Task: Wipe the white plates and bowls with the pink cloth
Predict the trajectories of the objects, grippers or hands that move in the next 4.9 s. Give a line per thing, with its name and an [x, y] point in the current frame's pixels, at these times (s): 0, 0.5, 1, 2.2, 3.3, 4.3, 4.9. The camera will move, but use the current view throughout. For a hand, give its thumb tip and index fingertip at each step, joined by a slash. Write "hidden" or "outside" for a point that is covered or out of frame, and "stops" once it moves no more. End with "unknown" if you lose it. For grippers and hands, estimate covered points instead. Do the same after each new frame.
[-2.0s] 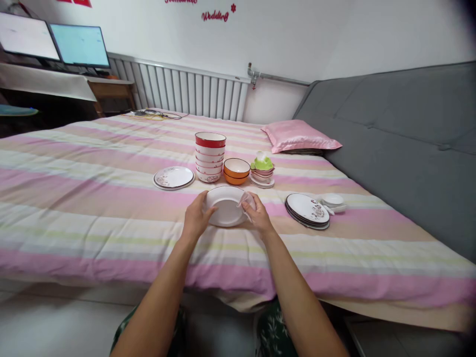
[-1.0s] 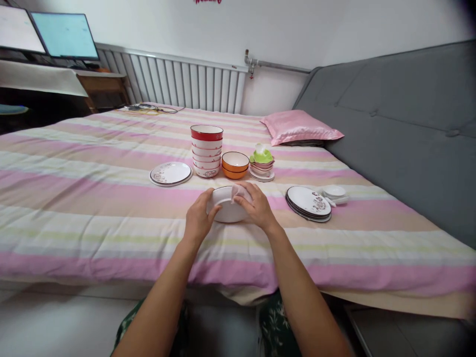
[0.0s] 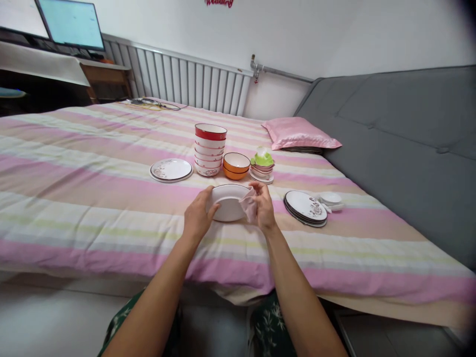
pink cloth: [250, 204] [246, 199] [237, 190] [248, 196] [253, 194] [223, 196] [249, 190]
left hand: [218, 203]/[213, 187] [215, 201]/[208, 185] [216, 204]/[211, 189] [214, 203]/[205, 193] [223, 201]/[216, 189] [228, 207]/[225, 194] [223, 203]/[216, 190]
right hand: [254, 196]/[252, 185] [249, 194]/[248, 194] [235, 186]/[232, 186] [251, 189]/[248, 187] [253, 187]/[249, 187] [222, 188]/[220, 187] [243, 189]/[246, 186]

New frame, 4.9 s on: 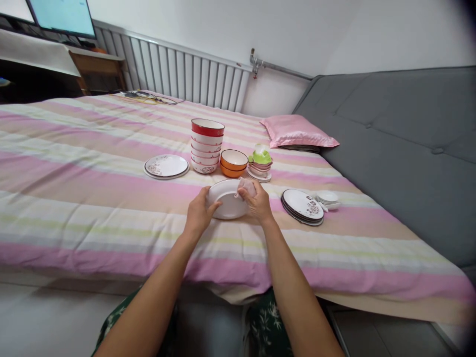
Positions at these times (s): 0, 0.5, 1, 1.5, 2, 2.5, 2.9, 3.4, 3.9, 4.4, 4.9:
pink cloth: [246, 188] [247, 191] [241, 193] [218, 194] [242, 188] [241, 193] [219, 191] [228, 185] [240, 195] [245, 188] [221, 194]
left hand: [219, 201]/[212, 188] [214, 199]/[206, 194] [226, 204]/[214, 183] [218, 204]/[217, 192] [213, 197]/[205, 183] [210, 198]/[204, 183] [217, 202]/[214, 186] [215, 198]/[209, 184] [207, 195]/[199, 183] [219, 208]/[210, 195] [218, 202]/[217, 187]
right hand: [240, 188]/[243, 185] [246, 186]/[245, 190] [233, 197]/[237, 188] [211, 195]/[218, 186] [239, 188]/[240, 187] [247, 186]/[241, 189] [223, 181]/[222, 183] [220, 187]/[228, 179] [239, 189]/[237, 195] [241, 189]/[242, 185] [225, 191]/[224, 184]

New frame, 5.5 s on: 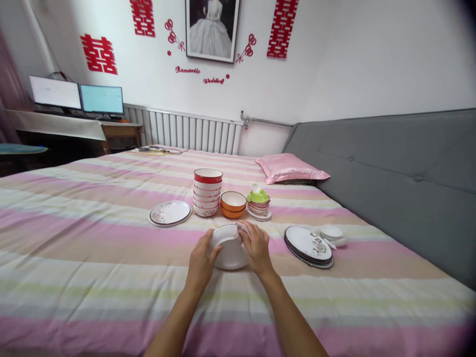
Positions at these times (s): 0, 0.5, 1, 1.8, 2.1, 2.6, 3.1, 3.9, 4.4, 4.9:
white floral plate with dark rim: [229, 248] [223, 242] [236, 249] [231, 251] [227, 244] [232, 248] [234, 248] [231, 241] [239, 248] [244, 249]
pink cloth: [242, 231] [246, 239] [251, 233] [220, 242] [248, 244] [244, 231] [225, 238] [254, 234] [249, 237] [224, 236]
left hand: [219, 244]/[214, 230] [211, 242]/[204, 232] [228, 249]/[219, 229] [223, 249]/[219, 233] [216, 245]/[209, 231] [222, 249]/[218, 233] [225, 249]/[223, 233] [222, 246]/[214, 236] [232, 246]/[223, 228] [227, 251]/[228, 241]
right hand: [242, 230]/[240, 222] [248, 232]/[243, 235] [251, 233]/[248, 228] [227, 235]/[226, 225] [252, 236]/[247, 237] [249, 226]/[242, 225] [228, 233]/[226, 224] [256, 230]/[255, 220] [248, 236]/[245, 224] [224, 236]/[220, 226]

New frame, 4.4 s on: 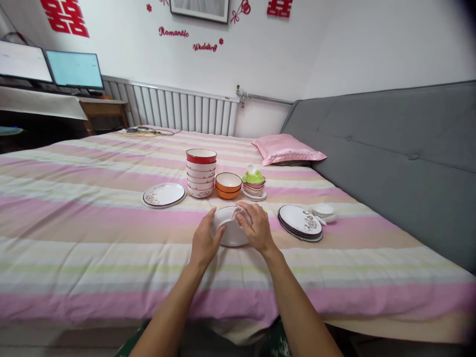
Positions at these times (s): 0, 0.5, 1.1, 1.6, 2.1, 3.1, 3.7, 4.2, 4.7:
white floral plate with dark rim: [231, 226] [236, 227] [230, 227] [224, 224] [228, 226] [208, 222] [232, 234] [206, 220] [215, 226]
pink cloth: [241, 215] [216, 215] [242, 212] [245, 222] [258, 220] [224, 214] [223, 207] [200, 215] [230, 203]
left hand: [224, 225]/[215, 208] [219, 230]/[220, 220] [222, 225]/[216, 212] [216, 224]/[208, 217] [223, 226]/[222, 228] [197, 221]/[199, 217] [214, 227]/[216, 221] [181, 222]/[196, 218] [193, 224]/[202, 217]
right hand: [240, 214]/[237, 203] [216, 215]/[212, 206] [246, 211]/[243, 200] [252, 213]/[247, 208] [269, 213]/[261, 207] [212, 238]/[210, 221] [215, 226]/[209, 214] [203, 245]/[193, 232] [230, 220]/[227, 206]

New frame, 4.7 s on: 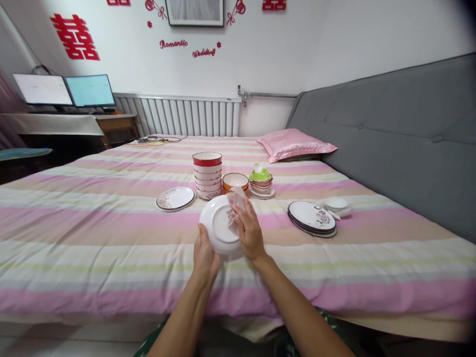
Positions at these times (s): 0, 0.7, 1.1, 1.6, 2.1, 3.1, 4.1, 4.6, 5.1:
white floral plate with dark rim: [224, 225] [228, 224] [210, 219] [233, 234] [223, 220] [220, 227] [225, 231] [202, 221] hidden
pink cloth: [237, 202] [206, 217] [223, 205] [234, 198] [200, 217] [217, 214] [220, 215] [226, 220] [198, 237]
left hand: [203, 224]/[211, 217] [203, 226]/[212, 221] [186, 222]/[201, 211] [214, 223]/[222, 221] [203, 224]/[207, 222] [197, 222]/[206, 218] [205, 222]/[213, 221] [174, 225]/[183, 217] unknown
right hand: [238, 219]/[234, 205] [213, 240]/[204, 230] [227, 228]/[222, 213] [237, 214]/[233, 199] [211, 240]/[198, 232] [230, 235]/[213, 220] [229, 228]/[217, 215] [234, 234]/[223, 218] [207, 253]/[194, 244]

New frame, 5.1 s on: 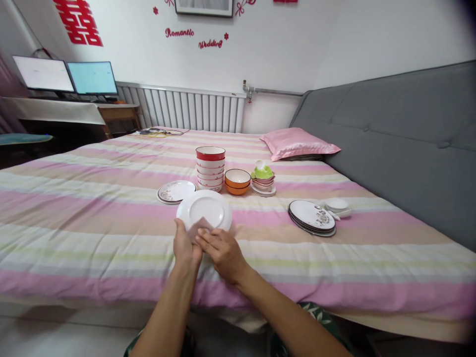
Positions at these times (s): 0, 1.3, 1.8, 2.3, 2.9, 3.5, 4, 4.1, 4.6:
white floral plate with dark rim: hidden [198, 217] [192, 212] [213, 210] [232, 239] stops
pink cloth: [200, 229] [221, 221] [221, 235] [265, 213] [255, 228] [225, 224] [220, 248] [230, 251] [232, 227]
right hand: [208, 245]/[196, 236] [227, 232]/[216, 222] [232, 235]/[220, 234] [270, 210]/[269, 208] [253, 221]/[249, 216] [231, 237]/[220, 224] [230, 254]/[219, 254] [242, 254]/[231, 255] [237, 232]/[229, 228]

